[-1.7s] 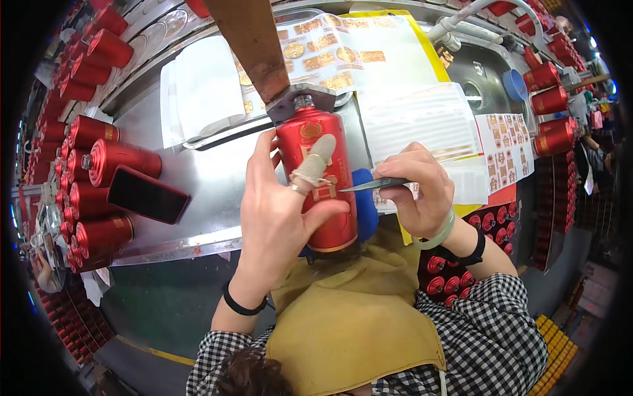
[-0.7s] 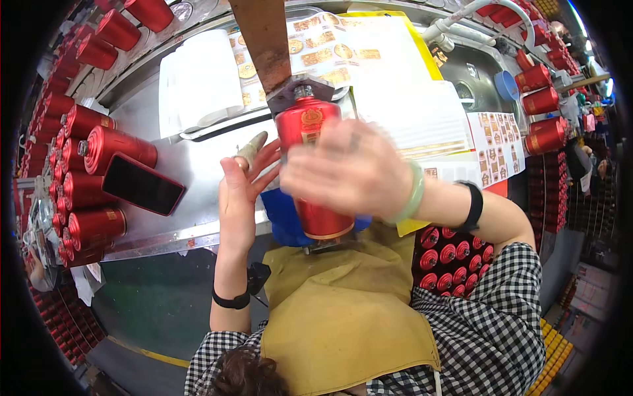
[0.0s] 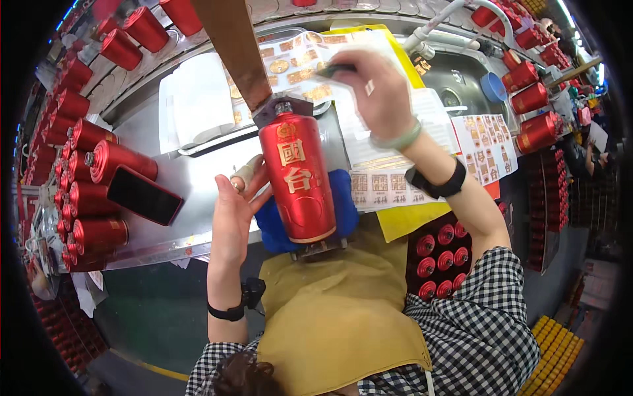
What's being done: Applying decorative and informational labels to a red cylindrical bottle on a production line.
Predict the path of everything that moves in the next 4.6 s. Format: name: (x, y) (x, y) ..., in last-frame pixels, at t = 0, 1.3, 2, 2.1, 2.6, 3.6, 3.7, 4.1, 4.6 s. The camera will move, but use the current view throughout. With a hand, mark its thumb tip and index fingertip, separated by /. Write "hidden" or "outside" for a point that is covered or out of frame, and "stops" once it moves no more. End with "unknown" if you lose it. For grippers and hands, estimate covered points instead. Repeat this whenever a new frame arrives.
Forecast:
dark green scraper card: (336, 69) hidden (430, 50) (428, 72) (401, 181) (371, 194) stops
gold band label with round medallion: (323, 66) (323, 66) (393, 65) (390, 77) (305, 189) (312, 201) stops
left hand: (210, 174)/(259, 164) (229, 174)/(262, 163) (212, 155)/(246, 136) (227, 129)/(266, 105) (275, 200)/(286, 164) (279, 207)/(268, 173) stops
right hand: (342, 76)/(338, 64) (433, 78)/(430, 82) (406, 54)/(414, 65) (389, 47)/(391, 60) (348, 170)/(354, 169) (339, 194)/(340, 194) stops

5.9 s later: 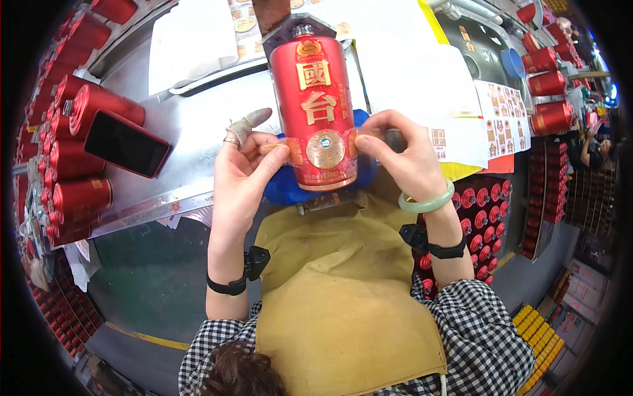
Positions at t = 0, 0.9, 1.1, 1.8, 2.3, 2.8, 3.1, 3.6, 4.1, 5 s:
dark green scraper card: hidden hidden (387, 141) (374, 146) (375, 146) (373, 145) (374, 142) (379, 159) (393, 118) (390, 115)
gold band label with round medallion: (324, 149) (311, 153) (306, 153) (310, 149) (312, 150) (316, 152) (306, 152) (306, 152) (330, 147) (320, 148)
left hand: (284, 149)/(271, 114) (327, 185)/(275, 128) (331, 177)/(279, 118) (314, 146)/(274, 97) (314, 146)/(274, 97) (326, 172)/(266, 102) (317, 184)/(267, 110) (339, 165)/(272, 98) (337, 185)/(268, 100) (321, 152)/(290, 103)
right hand: (358, 140)/(363, 135) (325, 191)/(352, 99) (340, 152)/(354, 100) (330, 148)/(343, 112) (331, 151)/(342, 113) (374, 136)/(374, 121) (375, 131)/(373, 116) (384, 143)/(375, 131) (393, 120)/(395, 94) (392, 116)/(382, 92)

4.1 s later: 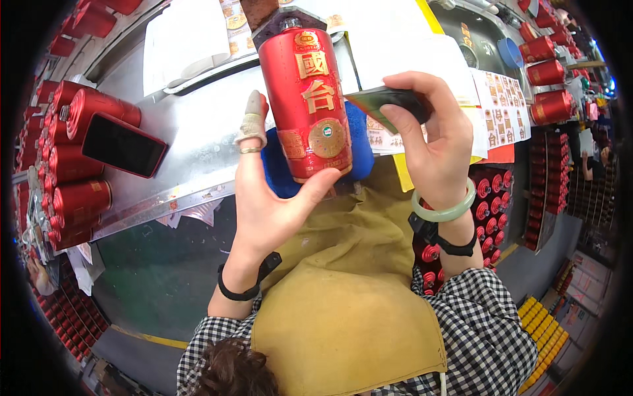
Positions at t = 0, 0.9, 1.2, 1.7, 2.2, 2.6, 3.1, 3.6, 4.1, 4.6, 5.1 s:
dark green scraper card: (388, 106) (385, 103) (393, 106) (348, 67) (382, 145) (363, 168) (365, 172) (361, 170) (379, 147) (377, 144) (378, 137)
gold band label with round medallion: (325, 139) (315, 140) (310, 139) (315, 139) (305, 143) (311, 141) stops
left hand: (334, 177)/(260, 94) (315, 144)/(283, 96) (335, 147)/(288, 97) (327, 174)/(252, 94) (302, 156)/(267, 88) (267, 123)/(284, 88) (291, 131)/(285, 96) (290, 129)/(287, 97) (290, 133)/(288, 95) (291, 131)/(284, 97) (286, 128)/(283, 94)
right hand: (388, 109)/(389, 82) (387, 105)/(376, 80) (395, 105)/(393, 72) (363, 69)/(347, 53) (388, 138)/(383, 118) (369, 155)/(362, 137) (369, 156)/(362, 141) (370, 155)/(361, 139) (348, 149)/(349, 138) (337, 151)/(346, 145) (347, 151)/(347, 140)

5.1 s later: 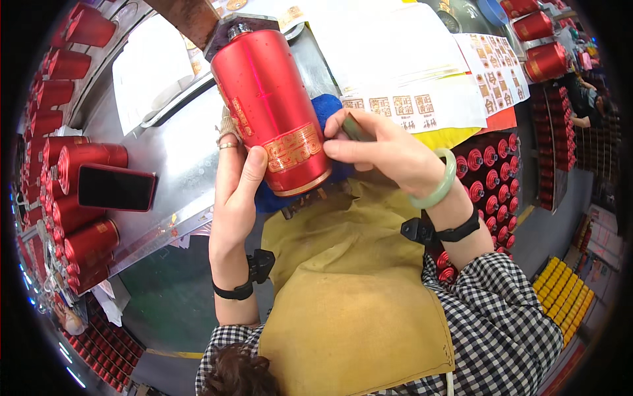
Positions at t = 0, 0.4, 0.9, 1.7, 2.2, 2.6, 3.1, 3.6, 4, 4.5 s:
dark green scraper card: (356, 130) (352, 126) (361, 157) (357, 145) (363, 136) (359, 143) (354, 145) (359, 134) stops
left hand: (256, 142)/(249, 105) (256, 145)/(253, 108) (260, 146)/(252, 107) (269, 145)/(243, 106) (258, 150)/(234, 105) (272, 156)/(234, 106) stops
right hand: (323, 152)/(325, 139) (317, 147)/(324, 139) (317, 168)/(318, 143) (320, 146)/(323, 139) (325, 139)/(325, 124) (323, 148)/(321, 133) (313, 156)/(308, 129) (324, 137)/(322, 119) stops

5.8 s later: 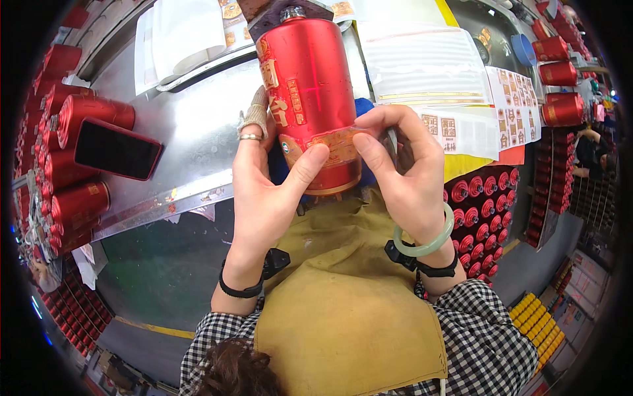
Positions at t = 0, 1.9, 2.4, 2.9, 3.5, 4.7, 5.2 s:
dark green scraper card: (392, 147) (376, 134) (356, 152) (404, 96) (379, 74) (390, 93) (313, 191)
gold band label with round medallion: (324, 148) (313, 151) (303, 154) (324, 146) (327, 145) (327, 136) (316, 130)
left hand: (324, 145)/(279, 91) (294, 139)/(283, 94) (288, 139)/(281, 95) (296, 129)/(281, 92) (341, 183)/(316, 130) (338, 168)/(326, 136) (335, 167)/(278, 127)
right hand: (357, 140)/(360, 125) (332, 148)/(344, 109) (356, 146)/(359, 120) (407, 102)/(399, 78) (391, 72)/(383, 51) (406, 99)/(400, 80) (344, 176)/(324, 164)

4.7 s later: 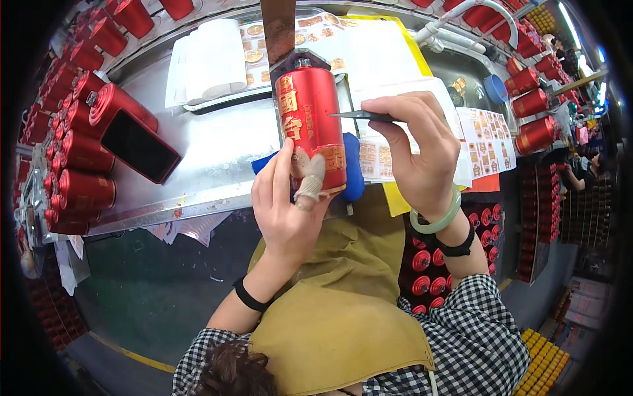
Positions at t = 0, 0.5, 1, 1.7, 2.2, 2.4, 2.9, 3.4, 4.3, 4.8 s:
dark green scraper card: (364, 116) (308, 192) (330, 116) (323, 142) (391, 157) (382, 149) (364, 188) (363, 184) (361, 158) (361, 159)
gold band label with round medallion: (320, 158) (312, 154) (310, 154) (304, 157) (305, 156) (304, 156) (307, 158) (311, 159) stops
left hand: (328, 189)/(320, 155) (325, 189)/(284, 148) (305, 186)/(278, 149) (305, 190)/(279, 150) (322, 192)/(333, 161) (322, 188)/(333, 159) (308, 188)/(285, 148) (307, 188)/(290, 149) (310, 186)/(296, 151) (305, 187)/(293, 153)
right hand: (376, 121)/(369, 105) (333, 184)/(318, 170) (352, 125)/(342, 115) (345, 152)/(331, 140) (395, 149)/(404, 130) (383, 140)/(390, 123) (368, 176)/(365, 163) (367, 171)/(368, 157) (337, 153)/(360, 137) (338, 153)/(363, 138)

